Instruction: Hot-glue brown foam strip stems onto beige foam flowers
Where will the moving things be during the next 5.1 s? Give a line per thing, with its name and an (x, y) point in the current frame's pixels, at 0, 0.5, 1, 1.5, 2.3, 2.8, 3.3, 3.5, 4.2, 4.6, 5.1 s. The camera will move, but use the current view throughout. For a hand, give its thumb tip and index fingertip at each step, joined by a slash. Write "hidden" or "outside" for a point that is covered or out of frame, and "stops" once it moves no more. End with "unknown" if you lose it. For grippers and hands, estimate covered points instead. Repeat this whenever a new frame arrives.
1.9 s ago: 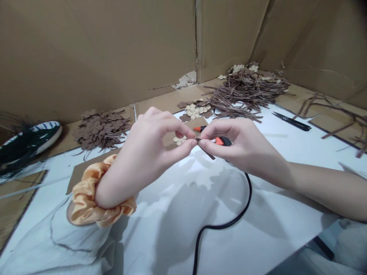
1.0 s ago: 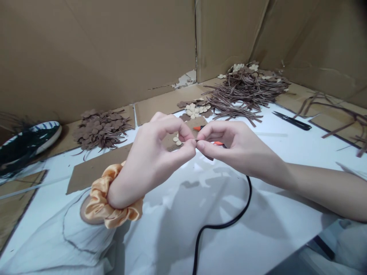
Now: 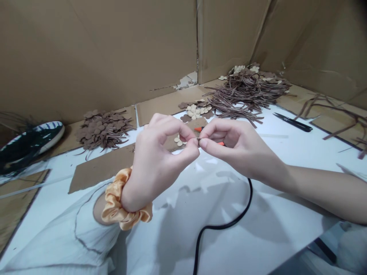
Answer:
folded brown foam strip: (199, 141) (200, 134) (201, 135) (198, 138) (198, 145) (198, 143) (198, 142) (197, 142) hidden hidden (212, 140)
beige foam flower: (179, 140) (179, 140) (179, 140) (180, 142) (188, 138) (190, 137) (191, 138) (191, 138) (194, 140) stops
left hand: (192, 140)/(192, 150) (173, 132)/(176, 132) (177, 137)/(183, 132) (178, 140)/(180, 138) (192, 142)/(187, 146) (193, 143)/(192, 145) (193, 143)/(194, 143) (193, 144)/(193, 145) (194, 145)/(196, 144) (194, 146)/(196, 145) (193, 149)/(195, 144)
right hand: (200, 143)/(202, 150) (203, 136)/(207, 142) (203, 137)/(205, 142) (202, 140)/(203, 145) (199, 147)/(200, 151) (200, 143)/(200, 148) (200, 142)/(200, 147) (200, 142)/(200, 147) (200, 142)/(201, 148) (200, 141)/(206, 147) (200, 142)/(198, 139)

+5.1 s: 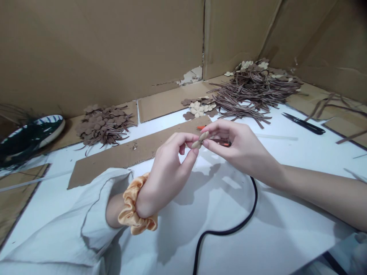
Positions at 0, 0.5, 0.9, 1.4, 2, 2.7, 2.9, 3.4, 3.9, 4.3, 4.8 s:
folded brown foam strip: (217, 141) (217, 143) (217, 144) (217, 145) (212, 163) (208, 164) (208, 161) (211, 154) (217, 162) (213, 154) (215, 159)
left hand: (196, 149)/(198, 143) (201, 147)/(198, 146) (199, 147)/(198, 146) (196, 147)/(198, 146) (196, 150)/(196, 152) (200, 142)/(196, 150) (200, 143)/(196, 151) (198, 144)/(193, 152) (200, 143)/(198, 152) (199, 139)/(197, 151) (199, 143)/(198, 154)
right hand: (204, 142)/(202, 138) (204, 144)/(204, 143) (203, 145)/(204, 144) (203, 146)/(206, 147) (200, 152)/(207, 156) (199, 159)/(203, 150) (199, 155)/(199, 149) (201, 153)/(196, 149) (198, 155)/(204, 151) (200, 144)/(204, 147) (200, 149)/(207, 155)

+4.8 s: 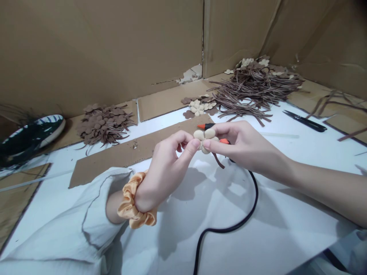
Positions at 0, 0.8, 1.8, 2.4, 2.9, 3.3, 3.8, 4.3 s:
folded brown foam strip: (216, 157) (213, 156) (205, 141) (194, 135) (192, 134) (207, 155) (205, 159) (207, 163)
beige foam flower: (205, 140) (203, 138) (190, 128) (182, 124) (179, 122) (199, 137) (204, 139) (206, 143)
left hand: (200, 140)/(198, 152) (196, 137)/(194, 151) (186, 128)/(186, 139) (176, 122)/(179, 133) (174, 122)/(176, 133) (194, 135)/(191, 146) (195, 139)/(195, 149) (195, 144)/(195, 155)
right hand: (201, 146)/(208, 152) (201, 153)/(205, 150) (203, 139)/(208, 145) (208, 140)/(204, 136) (203, 127)/(204, 139) (198, 149)/(204, 149) (197, 152)/(212, 149) (201, 150)/(209, 153)

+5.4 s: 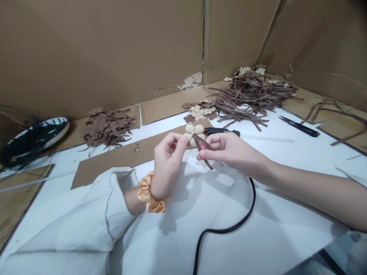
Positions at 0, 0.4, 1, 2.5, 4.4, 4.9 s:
folded brown foam strip: (201, 148) (198, 141) (213, 164) (158, 135) hidden hidden
beige foam flower: (194, 135) (190, 130) (199, 149) (154, 120) hidden hidden
left hand: (187, 137)/(189, 146) (184, 133)/(187, 142) (190, 139)/(194, 137) (154, 116)/(150, 128) unknown
right hand: (196, 158)/(203, 157) (193, 160)/(199, 157) (199, 148)/(195, 153) (215, 141)/(226, 152) (222, 146)/(235, 151) (219, 145)/(230, 147)

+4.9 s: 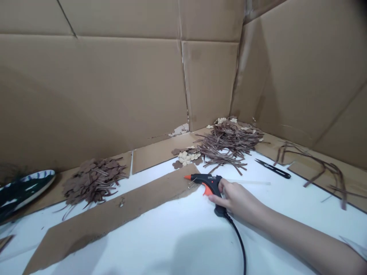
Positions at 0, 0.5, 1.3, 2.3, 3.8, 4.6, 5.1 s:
black and orange hot glue gun: (209, 183) (208, 182) (208, 181) (211, 170) (212, 187) (214, 184) (215, 186)
right hand: (209, 195)/(221, 196) (207, 202)/(216, 192) (214, 194)/(215, 191) (217, 180)/(219, 186) (211, 200)/(216, 191) (212, 197)/(223, 205) (213, 199)/(222, 206)

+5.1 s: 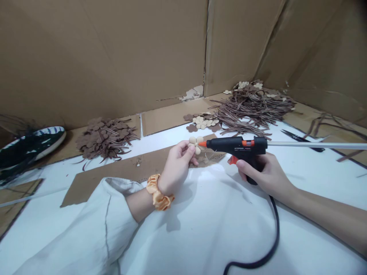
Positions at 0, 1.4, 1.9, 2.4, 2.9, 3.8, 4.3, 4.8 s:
left hand: (198, 145)/(198, 152) (201, 147)/(201, 156) (198, 142)/(201, 157) (197, 142)/(198, 157) (197, 142)/(198, 158) (196, 142)/(194, 160) stops
right hand: (234, 161)/(241, 169) (231, 166)/(240, 175) (231, 166)/(238, 172) (230, 166)/(241, 176) (229, 167)/(241, 176) (230, 167)/(242, 176) (230, 167)/(245, 177) (229, 167)/(232, 171)

